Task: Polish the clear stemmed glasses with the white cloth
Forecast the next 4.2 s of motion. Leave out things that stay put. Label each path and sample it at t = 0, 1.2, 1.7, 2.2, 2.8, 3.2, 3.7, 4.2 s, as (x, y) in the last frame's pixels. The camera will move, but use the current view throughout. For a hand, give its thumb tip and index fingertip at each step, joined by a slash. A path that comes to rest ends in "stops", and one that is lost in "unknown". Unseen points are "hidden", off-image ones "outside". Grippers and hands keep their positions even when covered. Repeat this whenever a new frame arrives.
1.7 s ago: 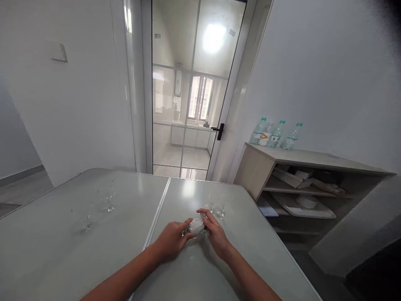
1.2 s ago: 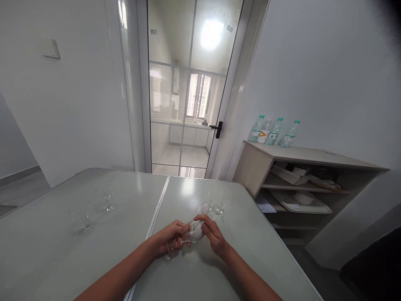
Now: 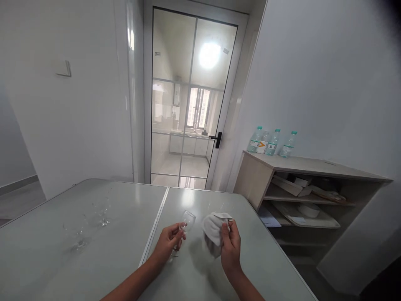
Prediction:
white cloth: (215, 227) (198, 221) (202, 233) (197, 219) (200, 226) (193, 238) (185, 256) (187, 252)
clear stemmed glass: (184, 227) (187, 238) (198, 247) (185, 242) (196, 234) (188, 226) (185, 238) (184, 234)
left hand: (185, 231)/(188, 228) (190, 231)/(190, 244) (192, 254)/(192, 255) (190, 233)/(187, 245) (195, 242)/(188, 253) (190, 233)/(185, 240) (184, 230)/(188, 222) (184, 228)/(186, 223)
right hand: (224, 224)/(221, 227) (194, 247)/(189, 229) (204, 230)/(201, 234) (189, 250)/(186, 227) (202, 232)/(198, 226) (197, 232)/(190, 230) (191, 241)/(184, 246) (187, 241)/(188, 247)

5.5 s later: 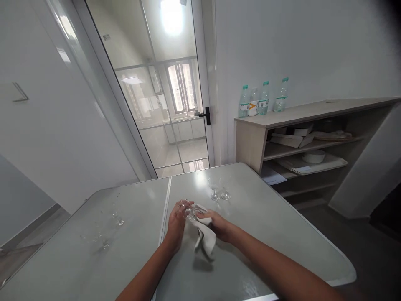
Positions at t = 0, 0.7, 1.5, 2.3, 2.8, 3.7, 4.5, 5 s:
white cloth: (204, 235) (192, 229) (195, 226) (194, 214) (203, 210) (195, 236) (211, 223) (221, 216)
clear stemmed glass: (190, 212) (185, 211) (185, 210) (184, 212) (193, 217) (191, 219) (215, 205) (228, 198)
left hand: (180, 208)/(187, 202) (181, 209)/(184, 202) (182, 214)/(184, 202) (185, 218)/(176, 202) (197, 229)/(190, 210) (193, 215)/(186, 200) (190, 212)/(187, 202) (189, 211)/(187, 203)
right hand: (195, 216)/(193, 221) (193, 222)/(193, 223) (196, 219)/(197, 221) (199, 204)/(198, 209) (199, 207)/(200, 208) (200, 245)/(193, 233) unknown

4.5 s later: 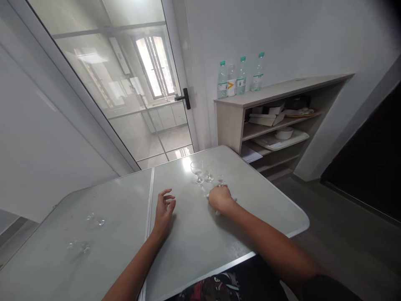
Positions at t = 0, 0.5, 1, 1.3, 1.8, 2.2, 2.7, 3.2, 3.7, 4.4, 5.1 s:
white cloth: (197, 206) (206, 198) (205, 197) (195, 204) (193, 210) (188, 210) (186, 208) (186, 212) (185, 215) (187, 214) (194, 192)
clear stemmed glass: (199, 189) (211, 180) stops
clear stemmed glass: (96, 219) (96, 219) (96, 219) (96, 219) (96, 219) (98, 214) (106, 202) (117, 198) (137, 198) (151, 193) (163, 197)
left hand: (174, 200)/(171, 191) (173, 199)/(171, 192) (172, 199)/(172, 195) (149, 194)/(148, 191) (107, 203)/(79, 211) (109, 207)/(102, 207) (113, 201)/(111, 198) (111, 198)/(108, 199) (132, 195)/(135, 190) (153, 194)/(148, 187) (166, 202)/(162, 189)

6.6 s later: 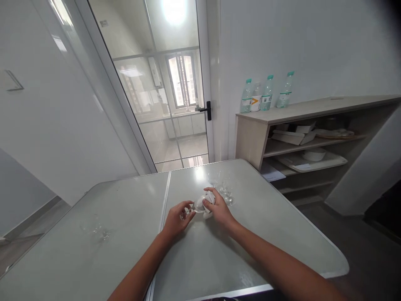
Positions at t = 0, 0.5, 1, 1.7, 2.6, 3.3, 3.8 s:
white cloth: (204, 203) (195, 212) (203, 205) (204, 208) (205, 207) (200, 204) (203, 204)
clear stemmed glass: (199, 207) (191, 213) (197, 207) (199, 209) (200, 208) stops
left hand: (194, 212)/(193, 205) (186, 207)/(188, 209) (192, 214)/(193, 207) (194, 214)/(195, 205) (193, 212)/(195, 205) (191, 207)/(190, 204) (192, 210)/(192, 214)
right hand: (204, 199)/(204, 190) (199, 224)/(188, 206) (204, 198)/(203, 194) (206, 196)/(206, 195) (205, 197)/(206, 194) (201, 205)/(199, 203) (203, 206)/(200, 201)

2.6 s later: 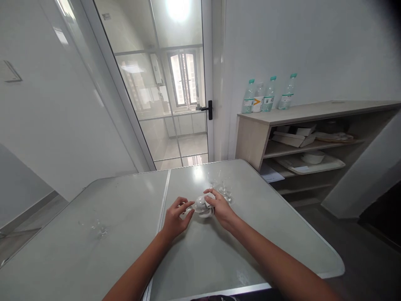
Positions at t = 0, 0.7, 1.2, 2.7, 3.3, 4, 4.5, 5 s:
left hand: (191, 211)/(194, 204) (191, 206)/(189, 202) (191, 208)/(190, 213) (190, 210)/(191, 219) (193, 212)/(194, 221) (194, 210)/(197, 219) (194, 210)/(193, 212) (189, 209)/(190, 218)
right hand: (205, 196)/(205, 193) (201, 204)/(198, 201) (202, 205)/(199, 200) (202, 217)/(195, 204) (202, 212)/(196, 200) (204, 200)/(201, 197) (203, 199)/(201, 197) (200, 210)/(196, 205)

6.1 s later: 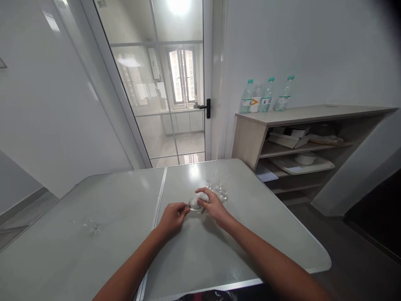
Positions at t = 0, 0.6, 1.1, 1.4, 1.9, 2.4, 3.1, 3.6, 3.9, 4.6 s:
white cloth: (199, 201) (200, 201) (198, 202) (201, 205) (197, 211) (195, 213) (197, 189) (198, 213) (197, 200) (197, 203)
clear stemmed glass: (195, 204) (196, 204) (193, 205) (197, 209) (192, 215) (191, 215) (191, 203) (199, 221) (198, 207) (190, 200)
left hand: (190, 210)/(188, 216) (192, 210)/(189, 216) (188, 210)/(188, 219) (193, 214)/(190, 223) (193, 225)/(186, 230) (193, 224)/(187, 228) (187, 206)/(187, 216) (194, 224)/(190, 227) (193, 215)/(189, 218) (188, 206)/(190, 217)
right hand: (197, 200)/(196, 193) (200, 196)/(198, 193) (199, 204)/(193, 194) (200, 196)/(197, 192) (200, 221)/(193, 214) (196, 225)/(191, 219) (199, 209)/(190, 200) (198, 211)/(194, 212) (204, 194)/(197, 192) (197, 202)/(191, 203)

